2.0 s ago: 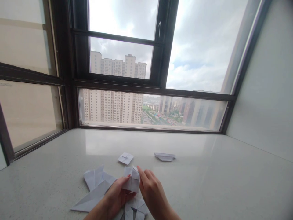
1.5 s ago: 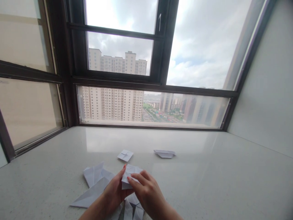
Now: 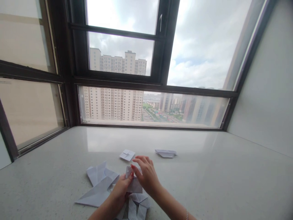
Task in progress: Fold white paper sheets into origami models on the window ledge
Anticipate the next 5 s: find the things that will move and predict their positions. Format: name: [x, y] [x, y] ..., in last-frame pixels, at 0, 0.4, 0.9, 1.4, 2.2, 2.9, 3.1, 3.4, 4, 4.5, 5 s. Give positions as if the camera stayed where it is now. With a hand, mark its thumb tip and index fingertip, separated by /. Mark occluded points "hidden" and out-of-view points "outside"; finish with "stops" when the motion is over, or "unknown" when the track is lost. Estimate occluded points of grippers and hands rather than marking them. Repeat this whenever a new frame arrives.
square white origami piece: [127, 155] [127, 155] [134, 157] [135, 174] [134, 177] [134, 177] [135, 177] [137, 179] stops
right hand: [134, 166]/[133, 159] [131, 161]/[132, 160] [141, 163]/[139, 164] [143, 173]/[140, 174] [142, 175]/[136, 172] [142, 176]/[138, 169] [143, 173]/[145, 159] [143, 171]/[140, 166] [141, 177]/[136, 176] [141, 176]/[139, 177] [141, 176]/[139, 178]

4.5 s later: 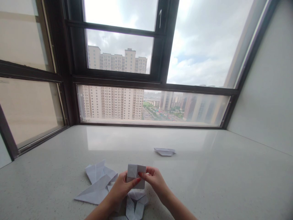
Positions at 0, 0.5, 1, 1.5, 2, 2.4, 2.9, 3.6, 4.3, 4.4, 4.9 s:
square white origami piece: [136, 175] [136, 176] [135, 174] [135, 173] [140, 172] [164, 165] [169, 164] stops
V-shaped white origami piece: [141, 200] [141, 200] [141, 200] [141, 200] [141, 200] [141, 200] [141, 200] [141, 200] [141, 200] [141, 200] [140, 193]
left hand: [141, 179]/[141, 177] [139, 178]/[139, 178] [140, 180]/[139, 174] [133, 170]/[139, 169] [135, 170]/[138, 167] [131, 167]/[137, 170] [130, 166]/[136, 170] [131, 166]/[137, 171] [131, 167]/[137, 173] [131, 167]/[137, 174] [127, 164]/[132, 168]
right hand: [140, 174]/[138, 175] [139, 175]/[138, 176] [140, 174]/[141, 176] [141, 173]/[141, 176] [145, 168]/[146, 172] [169, 162]/[170, 166] [174, 161]/[174, 164] [175, 160]/[176, 156] [146, 170]/[145, 167] [139, 182]/[139, 178] [141, 200]/[142, 189]

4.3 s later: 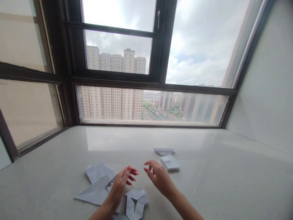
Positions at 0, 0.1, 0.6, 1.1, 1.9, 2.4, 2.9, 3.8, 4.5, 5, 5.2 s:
V-shaped white origami piece: [141, 199] [141, 199] [140, 192] [144, 168] [127, 164] [125, 161] [127, 161] hidden hidden hidden hidden
V-shaped white origami piece: [130, 204] [130, 204] [130, 204] [130, 204] [130, 200] [137, 175] [141, 162] [138, 169] [137, 170] [121, 157] [119, 156]
left hand: [132, 166]/[138, 173] [132, 167]/[138, 173] [127, 164]/[133, 167] [132, 168]/[133, 163] [127, 165]/[127, 156] [125, 164]/[127, 159] [130, 166]/[129, 158] [138, 180]/[136, 159] [137, 175]/[126, 155] [123, 161]/[122, 158] [121, 159]/[121, 154]
right hand: [147, 169]/[146, 166] [139, 181]/[139, 177] [141, 199]/[142, 188] [146, 166]/[146, 170] [131, 210]/[131, 190] [141, 173]/[144, 176] [146, 168]/[148, 170] [139, 177]/[139, 177] [138, 178]/[140, 179] [131, 199]/[128, 191] outside/[118, 203]

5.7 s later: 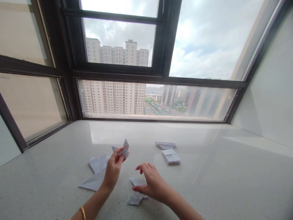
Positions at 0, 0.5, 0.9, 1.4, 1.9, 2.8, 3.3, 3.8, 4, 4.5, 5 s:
V-shaped white origami piece: [123, 150] [124, 152] [131, 161] hidden hidden hidden hidden hidden hidden hidden hidden
V-shaped white origami piece: [138, 192] [140, 186] [142, 159] [138, 163] [138, 164] [137, 163] [138, 164] [140, 169] [140, 169] [139, 166] [152, 177]
left hand: [125, 155]/[124, 148] [127, 156]/[126, 147] [135, 163]/[121, 149] [138, 169]/[138, 156] [138, 170]/[137, 156] [138, 167]/[131, 152] [138, 168]/[135, 154] [139, 173]/[141, 159] [139, 173]/[142, 159] [139, 169]/[132, 153] [140, 173]/[139, 161]
right hand: [136, 191]/[137, 174] [138, 184]/[137, 174] [144, 161]/[146, 164] [141, 164]/[145, 168] [141, 165]/[145, 169] [141, 164]/[142, 167] [147, 159]/[140, 156] [146, 168]/[138, 163] [145, 168]/[138, 162] [142, 164]/[142, 166] [154, 175]/[160, 177]

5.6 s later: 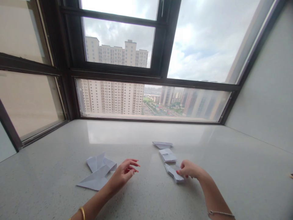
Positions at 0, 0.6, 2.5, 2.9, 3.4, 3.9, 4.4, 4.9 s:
pointed heart-like white origami: [109, 164] [109, 164] [137, 163] [136, 163] [135, 160] [142, 156] [141, 156] hidden
pointed heart-like white origami: [96, 163] [96, 163] hidden [118, 149] [132, 163] [134, 160] stops
left hand: [135, 170]/[139, 168] [115, 155]/[120, 154] unknown
right hand: [178, 173]/[183, 174] [164, 156]/[169, 163] [138, 163]/[137, 169] [135, 165]/[135, 169] [131, 173]/[127, 174] [137, 163]/[135, 166] [135, 169]/[130, 168] [135, 168]/[132, 172]

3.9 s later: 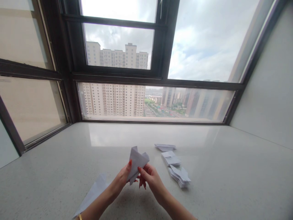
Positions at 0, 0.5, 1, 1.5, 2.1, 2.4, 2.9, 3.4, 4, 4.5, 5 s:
pointed heart-like white origami: [136, 164] [134, 166] [136, 166] [138, 165] [140, 163] [140, 163] [142, 164] [142, 164] hidden hidden hidden
long triangular white origami: [95, 192] [95, 192] [95, 192] [95, 192] [96, 195] [119, 180] [133, 172] [133, 172] [135, 168] stops
left hand: [131, 160]/[140, 164] [133, 163]/[136, 192] [135, 167]/[138, 187] [134, 164]/[139, 175] [102, 192]/[105, 173] [125, 173]/[126, 163] [132, 165]/[131, 162] [133, 164]/[129, 152] [138, 169]/[136, 155] [140, 171]/[137, 188] [140, 178]/[137, 185]
right hand: [139, 167]/[137, 170] [137, 173]/[131, 172] [136, 172]/[134, 176] [138, 169]/[139, 177] [139, 165]/[139, 173] [138, 167]/[138, 174] [133, 176]/[135, 180] [135, 173]/[136, 179] [139, 169]/[136, 173] [137, 171]/[137, 176] [138, 171]/[138, 175]

